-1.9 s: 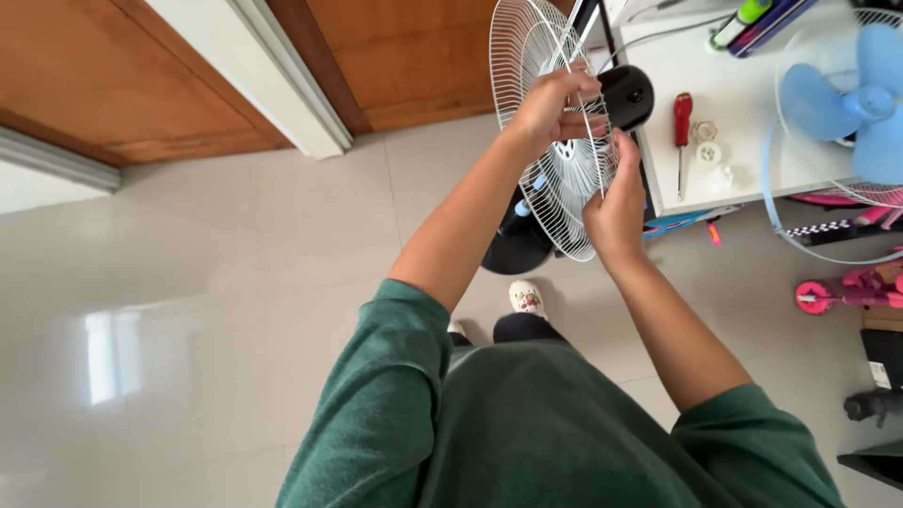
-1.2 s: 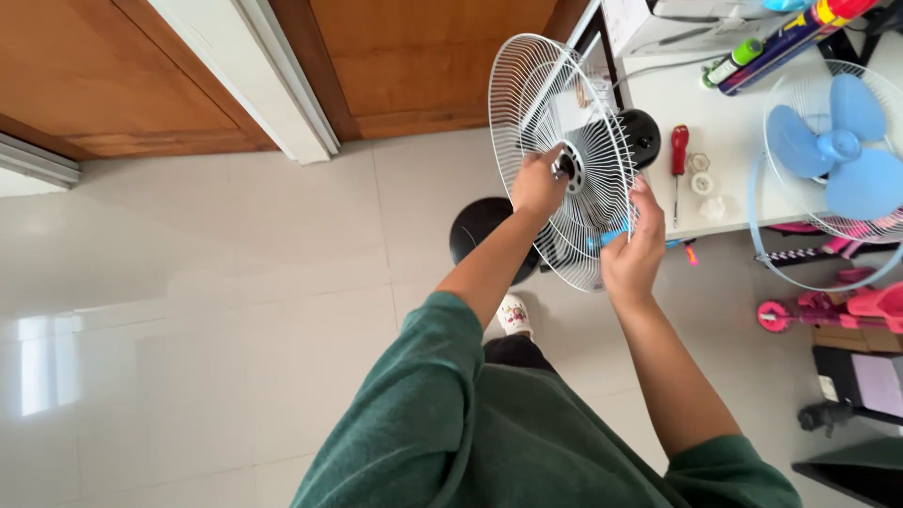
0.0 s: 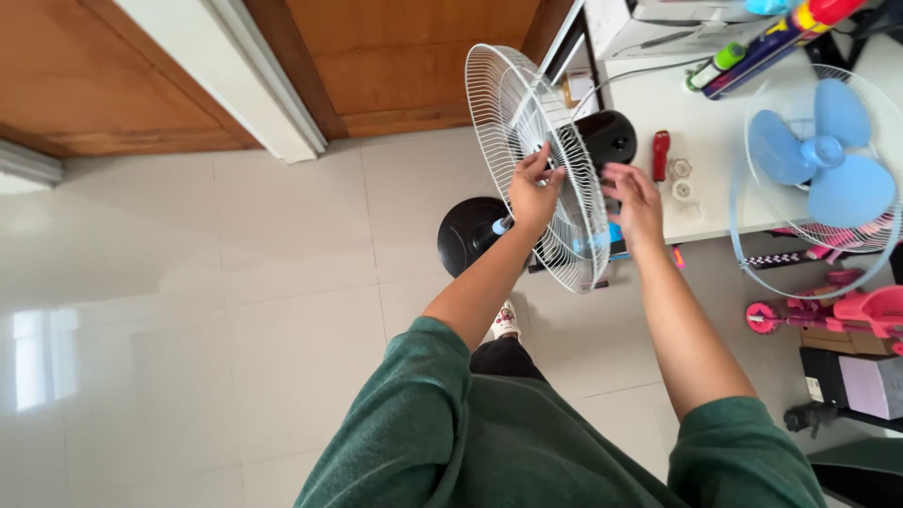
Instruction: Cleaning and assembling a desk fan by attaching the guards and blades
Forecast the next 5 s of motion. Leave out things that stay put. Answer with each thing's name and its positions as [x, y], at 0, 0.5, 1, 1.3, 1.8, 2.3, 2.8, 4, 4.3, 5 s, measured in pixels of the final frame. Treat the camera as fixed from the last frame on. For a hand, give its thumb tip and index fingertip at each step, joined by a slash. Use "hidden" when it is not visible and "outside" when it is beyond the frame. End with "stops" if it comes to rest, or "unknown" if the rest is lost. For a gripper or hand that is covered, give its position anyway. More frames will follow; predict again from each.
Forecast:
white wire rear fan guard: [540, 167] [541, 163] [520, 165] [518, 157] [519, 164] [517, 177] [521, 170] [529, 174] [529, 179] [551, 175]
white plastic guard lock nut: [681, 168] [681, 168] [681, 168] [681, 168] [681, 168] [685, 156] [732, 123] [513, 215] [517, 209] [536, 190]
left hand: [561, 172]/[544, 144] [570, 170]/[545, 146] [555, 172]/[536, 156] [555, 165]/[533, 145] [554, 171]/[530, 149] [549, 175]/[523, 157] [549, 177]/[527, 152] [556, 174]/[529, 152] [557, 182]/[529, 157] [523, 181]/[530, 173]
right hand: [617, 172]/[610, 163] [602, 160]/[586, 153] [659, 213]/[659, 205] [675, 198]/[685, 185] [665, 184]/[667, 164] [670, 180]/[680, 154] [695, 153]/[732, 118] [493, 231]/[516, 200] [496, 222]/[521, 186] [517, 208]/[543, 176]

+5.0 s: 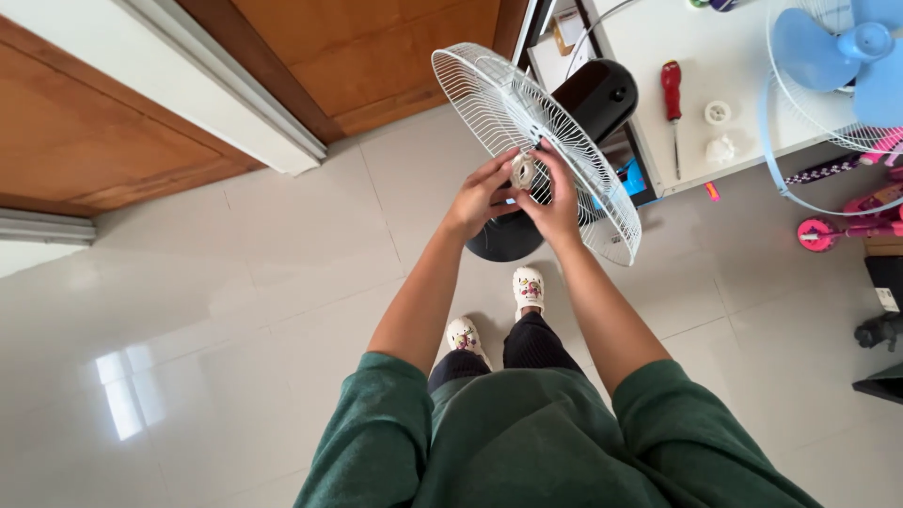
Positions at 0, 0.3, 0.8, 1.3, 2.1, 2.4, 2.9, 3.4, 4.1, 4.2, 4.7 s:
white plastic guard lock nut: [523, 171] [523, 169] [482, 164] hidden hidden hidden [484, 183] [508, 172] [519, 145] stops
left hand: [510, 161]/[516, 149] [523, 159]/[522, 150] [500, 167]/[487, 157] [554, 133]/[517, 114] [539, 175]/[536, 130] [548, 177]/[545, 130] [476, 161]/[487, 163] [493, 156]/[498, 169] [533, 140]/[513, 143] [537, 143]/[512, 142] [542, 160]/[518, 136]
right hand: [509, 190]/[531, 151] [510, 189]/[533, 149] [517, 193]/[543, 145] [538, 242]/[528, 229] [617, 186]/[595, 151] [622, 187]/[595, 156] [628, 189]/[597, 155] [626, 187]/[597, 154] stops

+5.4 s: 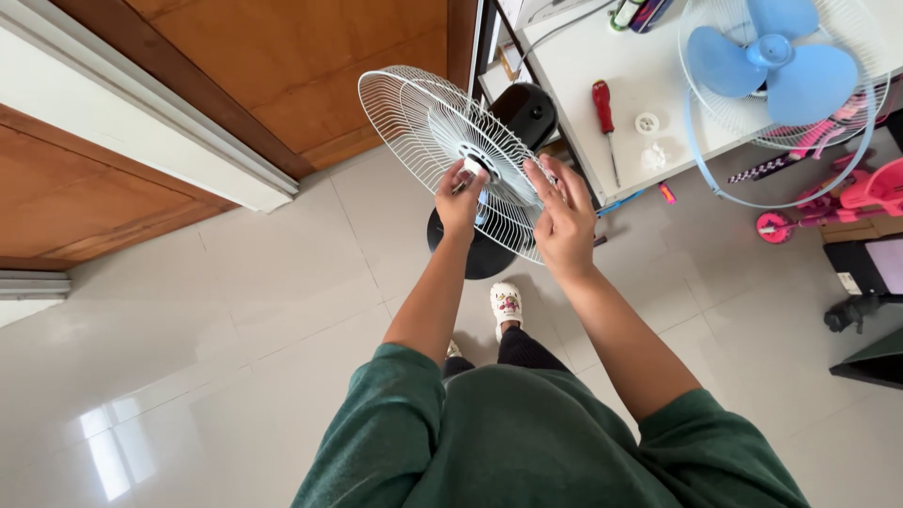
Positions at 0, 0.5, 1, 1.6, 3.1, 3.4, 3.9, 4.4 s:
left hand: [485, 171]/[463, 164] [470, 168]/[465, 165] [490, 178]/[466, 161] [465, 174]/[468, 180] [462, 163]/[463, 169] [433, 168]/[458, 170] [430, 158]/[447, 167] [438, 159]/[454, 170]

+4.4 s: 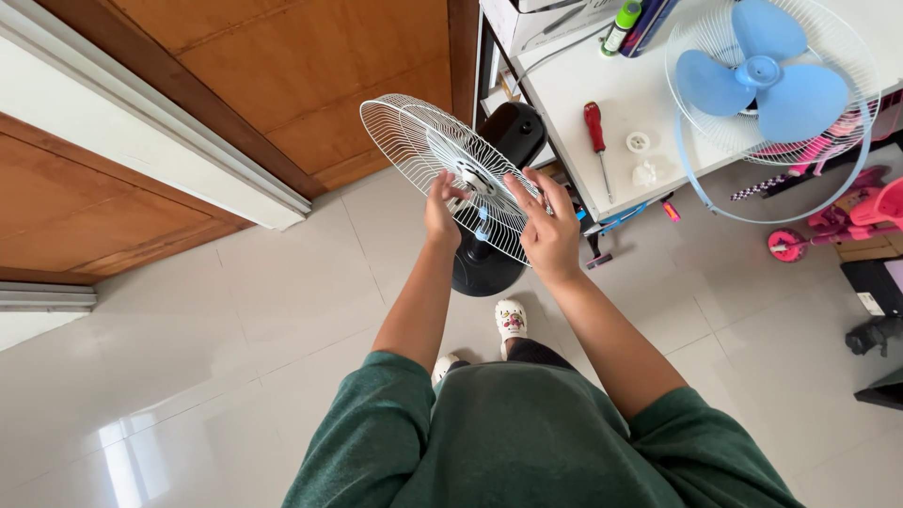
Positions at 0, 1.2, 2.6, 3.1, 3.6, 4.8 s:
left hand: [439, 171]/[456, 183] [475, 183]/[463, 175] [488, 182]/[453, 175] [482, 193]/[456, 182] [488, 188]/[461, 174] [482, 194]/[470, 179]

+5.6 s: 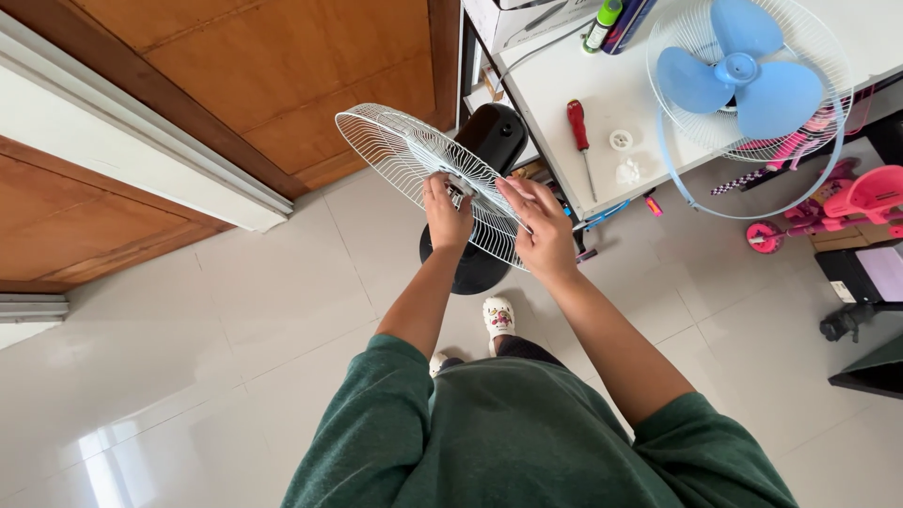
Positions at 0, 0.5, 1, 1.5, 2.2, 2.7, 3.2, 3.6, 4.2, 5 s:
right hand: [526, 205]/[496, 184] [526, 209]/[495, 175] [524, 214]/[494, 176] [527, 217]/[500, 177] [524, 220]/[497, 176] [525, 223]/[499, 177] [506, 227]/[495, 177] [517, 224]/[498, 179] [496, 249]/[495, 183] [517, 200]/[509, 179]

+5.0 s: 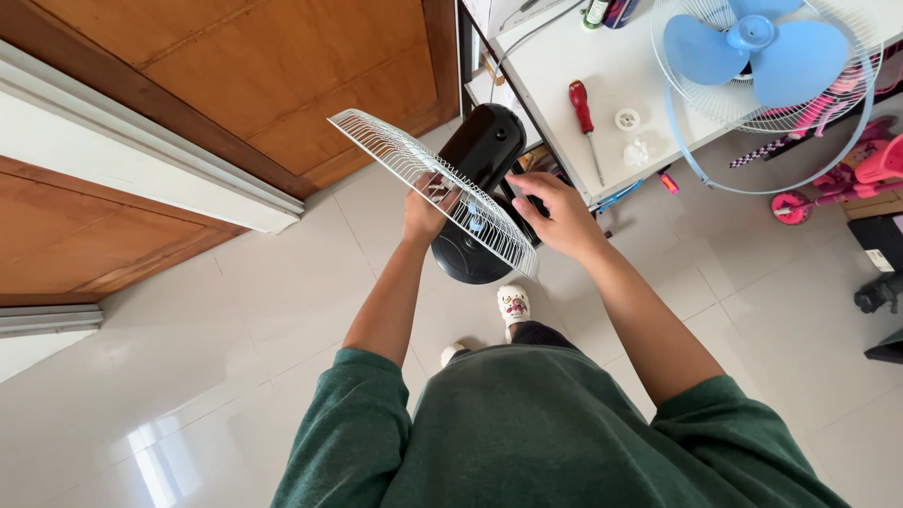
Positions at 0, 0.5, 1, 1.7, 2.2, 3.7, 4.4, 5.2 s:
white wire rear fan guard: [437, 189] [430, 194] [424, 189] [402, 197] [401, 224] [477, 164] stops
blue three-blade fan propeller: [752, 34] [752, 34] [752, 34] [752, 34] [752, 34] [714, 62] [775, 8] [613, 117]
left hand: [459, 187]/[441, 177] [451, 190]/[431, 178] [449, 191]/[428, 173] [436, 194]/[420, 185] [404, 199]/[389, 187] [697, 165]/[694, 139] [698, 154]/[695, 134] [588, 135]/[543, 152]
right hand: [514, 198]/[505, 177] [500, 187]/[453, 145] [489, 191]/[448, 147] [592, 152]/[605, 111] [695, 137]/[695, 121] [676, 111]/[672, 122] [735, 98]/[728, 98] [669, 114]/[648, 130]

